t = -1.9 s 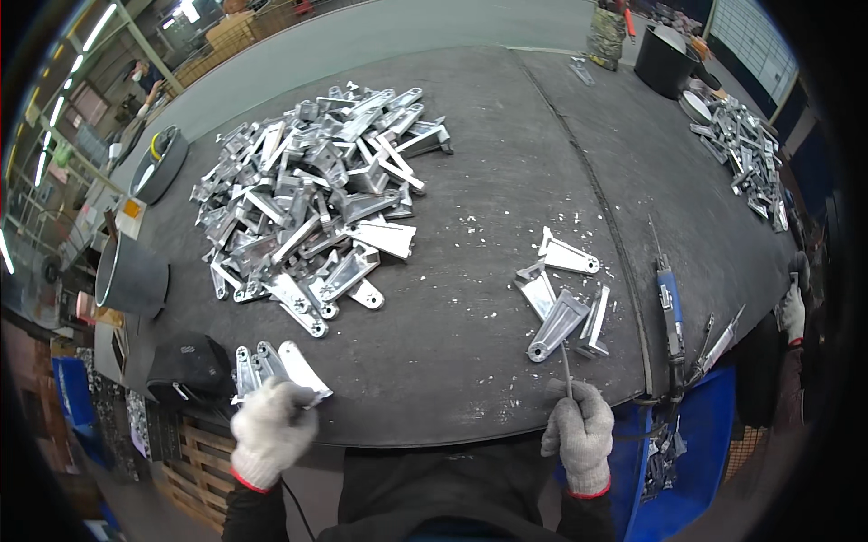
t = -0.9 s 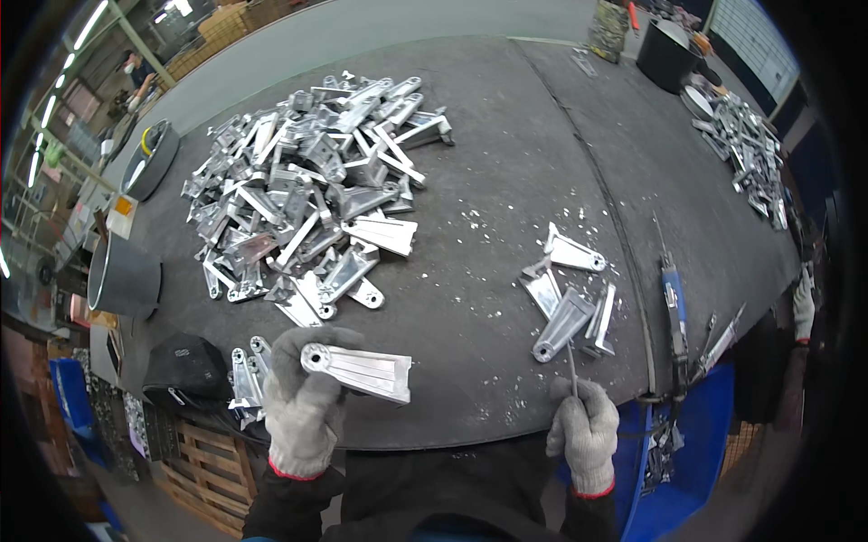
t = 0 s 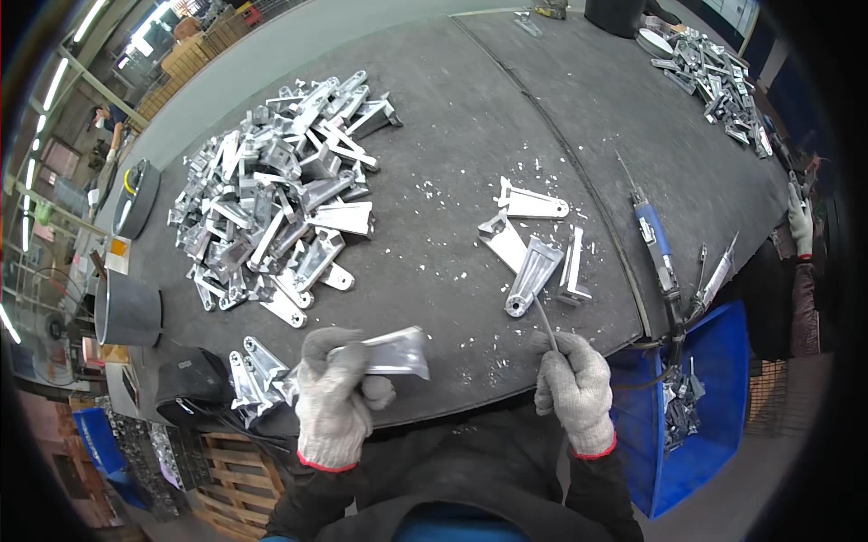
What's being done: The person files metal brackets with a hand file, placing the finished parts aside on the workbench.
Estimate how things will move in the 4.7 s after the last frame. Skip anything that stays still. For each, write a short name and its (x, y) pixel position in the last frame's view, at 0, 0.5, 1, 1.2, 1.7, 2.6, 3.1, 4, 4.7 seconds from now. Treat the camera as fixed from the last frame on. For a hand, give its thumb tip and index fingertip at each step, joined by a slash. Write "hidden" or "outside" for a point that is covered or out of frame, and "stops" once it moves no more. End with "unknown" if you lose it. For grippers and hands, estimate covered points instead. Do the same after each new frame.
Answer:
thin metal hand file: (547, 327) (494, 415) (500, 436) (507, 439) (496, 434) (488, 431) (497, 428) (515, 402) (501, 402)
silver metal bracket: (384, 355) (454, 399) (458, 397) (460, 397) (464, 394) (467, 396) (463, 393) (409, 404) (365, 375)
left hand: (356, 345)/(350, 325) (452, 437)/(468, 370) (458, 418)/(468, 385) (460, 417)/(465, 388) (460, 409)/(466, 379) (462, 411)/(468, 383) (454, 414)/(464, 383) (421, 458)/(430, 385) (360, 384)/(345, 353)
right hand: (546, 359)/(534, 344) (519, 442)/(509, 411) (494, 449)/(488, 429) (497, 449)/(500, 437) (483, 440)/(478, 438) (483, 439)/(480, 435) (493, 433)/(481, 440) (529, 427)/(536, 411) (508, 432)/(516, 399)

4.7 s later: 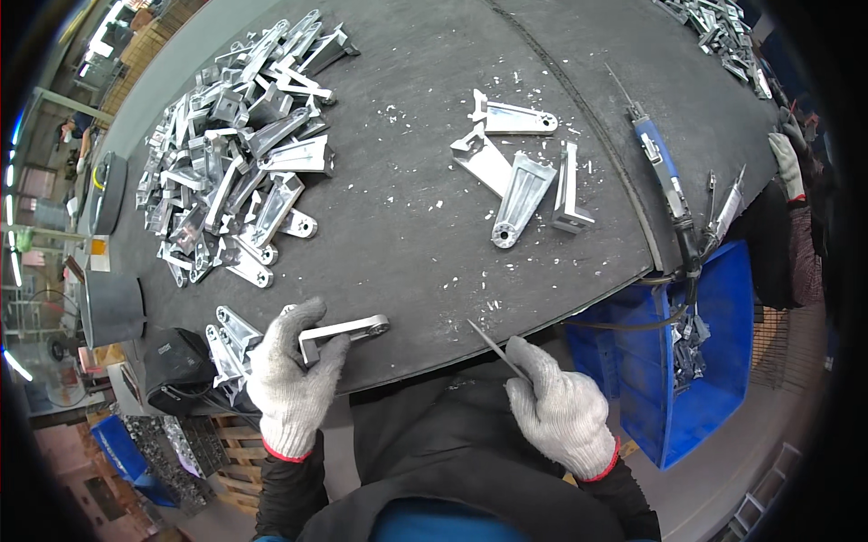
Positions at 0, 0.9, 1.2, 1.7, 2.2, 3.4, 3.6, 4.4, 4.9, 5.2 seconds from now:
thin metal hand file: (498, 351) (387, 340) (396, 340) (452, 346) (485, 299) (467, 314) (459, 313) (535, 300) (501, 270) (495, 262)
silver metal bracket: (342, 332) (354, 344) (357, 346) (349, 338) (411, 364) (433, 296) (430, 294) (420, 257) (514, 144) (495, 133)
silver metal bracket: (297, 156) (297, 156) (297, 156) (297, 156) (297, 156) (297, 156) (297, 156) (297, 156) (297, 156) (317, 152)
left hand: (338, 342)/(317, 310) (348, 356)/(337, 339) (350, 357)/(337, 335) (339, 348)/(329, 331) (388, 388)/(387, 386) (418, 320)/(418, 291) (417, 310)/(419, 284) (417, 265)/(403, 243) (486, 204)/(477, 126) (305, 179)/(328, 126)
right hand: (508, 385)/(514, 346) (425, 386)/(405, 342) (441, 380)/(426, 341) (490, 385)/(488, 346) (512, 349)/(514, 307) (496, 358)/(495, 314) (490, 356)/(487, 313) (553, 340)/(548, 300) (527, 319)/(512, 277) (527, 314)/(515, 280)

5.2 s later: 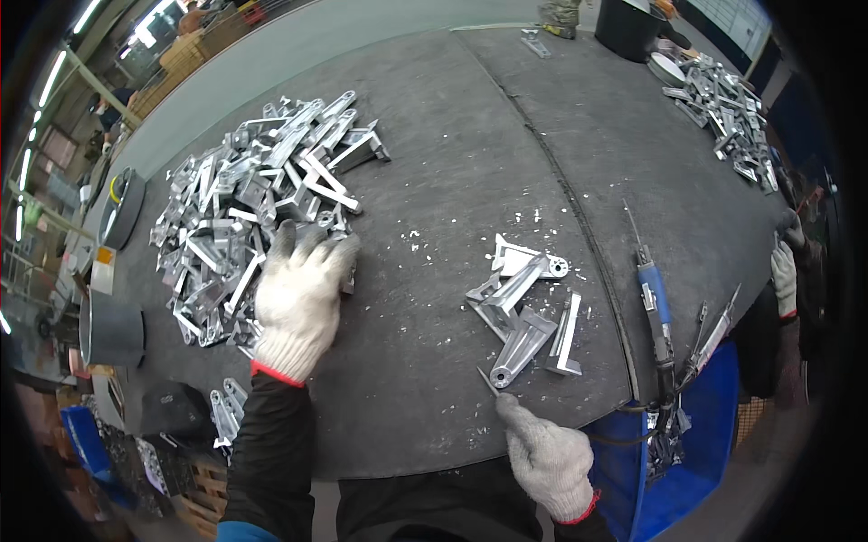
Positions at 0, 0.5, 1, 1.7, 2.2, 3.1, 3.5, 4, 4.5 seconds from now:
thin metal hand file: (490, 385) (492, 377) (493, 376) (450, 438) (422, 462) (415, 452) (449, 459) (458, 396) (450, 398)
silver metal bracket: (339, 264) (370, 422) (338, 430) (380, 442) (372, 450) (386, 452) (357, 435) (232, 385) (232, 385)
silver metal bracket: (261, 352) (261, 352) (261, 352) (261, 352) (261, 352) (261, 352) (261, 352) (261, 352) (247, 373)
left hand: (324, 281)/(351, 235) (391, 430)/(360, 354) (291, 421)/(332, 361) (381, 438)/(367, 398) (371, 462)/(339, 445) (380, 463)/(366, 459) (352, 445)/(323, 432) (232, 402)/(202, 389) (230, 368)/(222, 379)
right hand: (511, 431)/(505, 404) (515, 419)/(508, 392) (513, 418)/(508, 394) (478, 477)/(475, 445) (446, 490)/(447, 454) (432, 473)/(420, 455) (475, 487)/(467, 456) (481, 436)/(478, 403) (475, 441)/(470, 406)

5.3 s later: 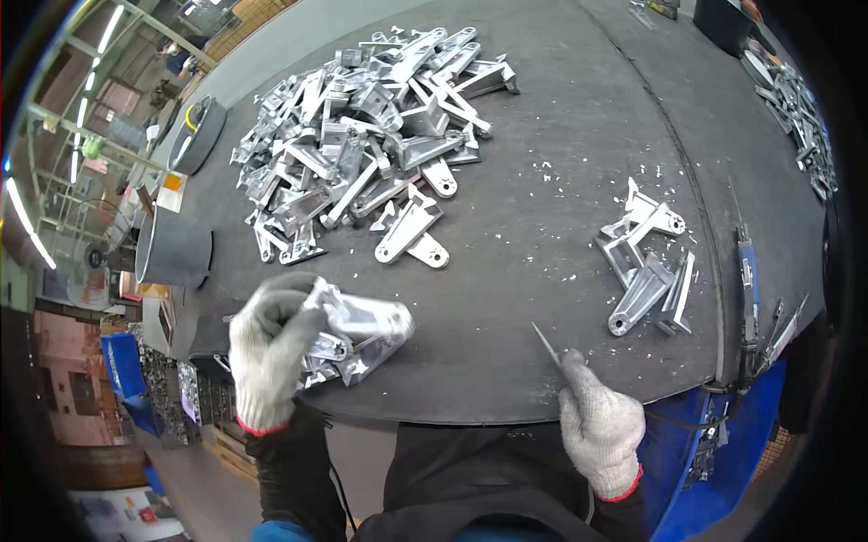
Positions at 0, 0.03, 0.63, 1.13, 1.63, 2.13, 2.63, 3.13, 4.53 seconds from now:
thin metal hand file: (548, 347) (548, 347) (546, 344) (545, 394) (552, 420) (537, 391) (527, 370) (531, 369) (575, 398)
silver metal bracket: (359, 314) (368, 334) (448, 405) (498, 393) (496, 406) (475, 349) (486, 353) (495, 355) (600, 283)
silver metal bracket: (408, 228) (408, 228) (408, 228) (408, 228) (408, 228) (408, 228) (408, 228) (408, 228) (522, 392)
left hand: (320, 310)/(319, 305) (324, 328)/(328, 318) (410, 376)/(415, 360) (467, 406)/(456, 380) (469, 433)/(478, 387) (459, 364)/(454, 345) (470, 377)/(470, 359) (475, 379)/(470, 365) (513, 428)/(545, 361)
right hand: (567, 397)/(569, 361) (566, 396)/(569, 359) (560, 393)/(569, 355) (567, 444)/(570, 405) (564, 462)/(572, 427) (547, 434)/(561, 397) (547, 405)/(551, 375) (553, 401)/(551, 368) (584, 434)/(593, 408)

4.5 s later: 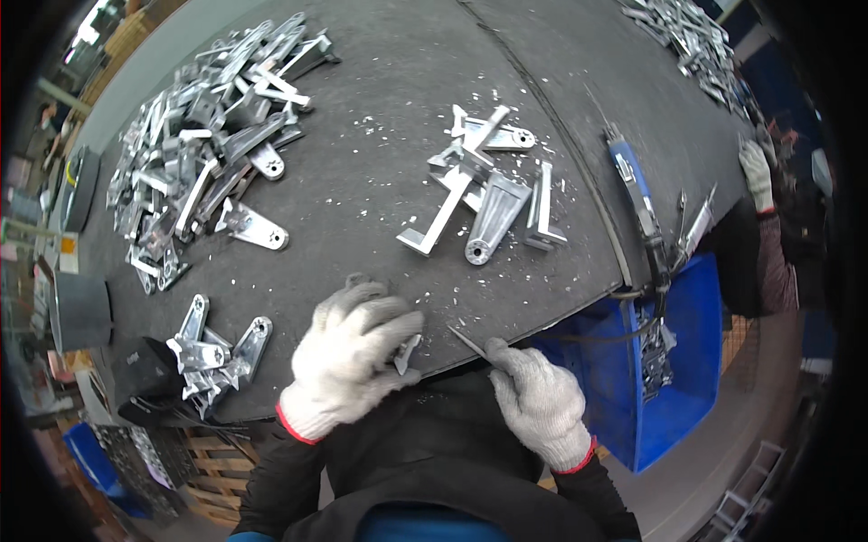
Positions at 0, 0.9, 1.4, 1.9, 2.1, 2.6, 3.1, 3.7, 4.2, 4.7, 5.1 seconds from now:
thin metal hand file: (469, 343) (430, 388) (429, 381) (441, 375) (451, 380) (462, 368) (435, 362) (438, 363) (449, 387) (459, 408) (433, 398)
silver metal bracket: (406, 351) (395, 371) (405, 375) (408, 371) (400, 382) (383, 342) (394, 358) (404, 363) (437, 413) (394, 399) (426, 199)
left hand: (412, 390)/(415, 313) (397, 406)/(411, 339) (405, 405)/(422, 344) (409, 399)/(424, 334) (411, 395)/(426, 331) (375, 350)/(356, 324) (384, 372)/(373, 356) (378, 382)/(378, 361) (413, 427)/(416, 410) (383, 404)/(370, 407) (409, 226)/(415, 182)
right hand: (495, 377)/(491, 348) (467, 412)/(454, 386) (453, 401)/(443, 375) (458, 379)/(452, 363) (485, 393)/(477, 371) (484, 414)/(482, 377) (456, 399)/(449, 358) (446, 386)/(435, 399) (473, 429)/(467, 408) (458, 413)/(450, 391) (446, 410)/(437, 386)

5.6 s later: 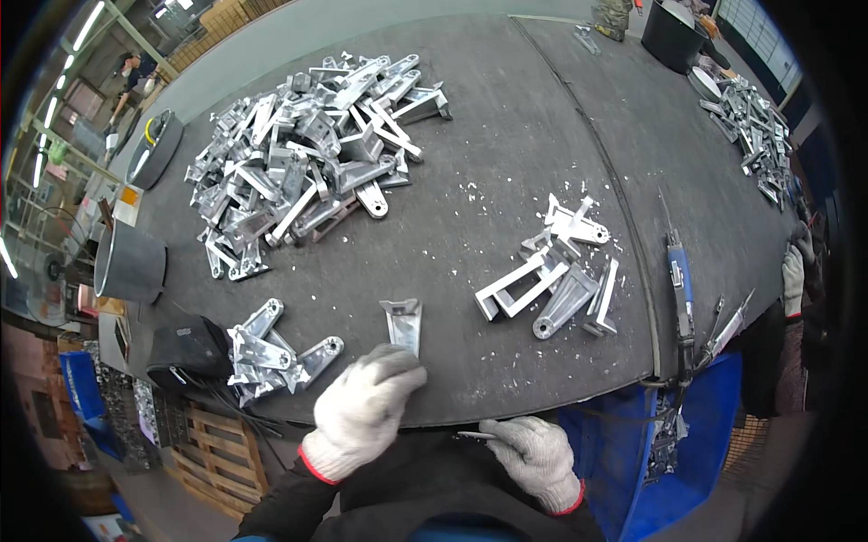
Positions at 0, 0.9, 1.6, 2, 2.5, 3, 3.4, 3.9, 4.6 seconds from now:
thin metal hand file: (476, 435) (485, 428) (456, 412) (449, 412) (434, 384) (450, 408) (462, 404) (514, 409) (513, 418)
silver metal bracket: (403, 329) (432, 398) (419, 400) (418, 403) (407, 392) (402, 380) (403, 372) (431, 375) (451, 375)
left hand: (398, 395)/(419, 374) (410, 406)/(424, 369) (395, 421)/(401, 396) (397, 415)/(400, 400) (388, 410)/(390, 393) (385, 400)/(383, 390) (388, 396)/(374, 389) (421, 387)/(421, 329) (464, 396)/(448, 350)
right hand: (487, 446)/(485, 426) (500, 457)/(500, 427) (479, 447)/(477, 421) (466, 441)/(460, 414) (452, 423)/(460, 407) (468, 436)/(474, 434) (488, 423)/(496, 417) (521, 446)/(534, 414) (525, 445)/(526, 420)

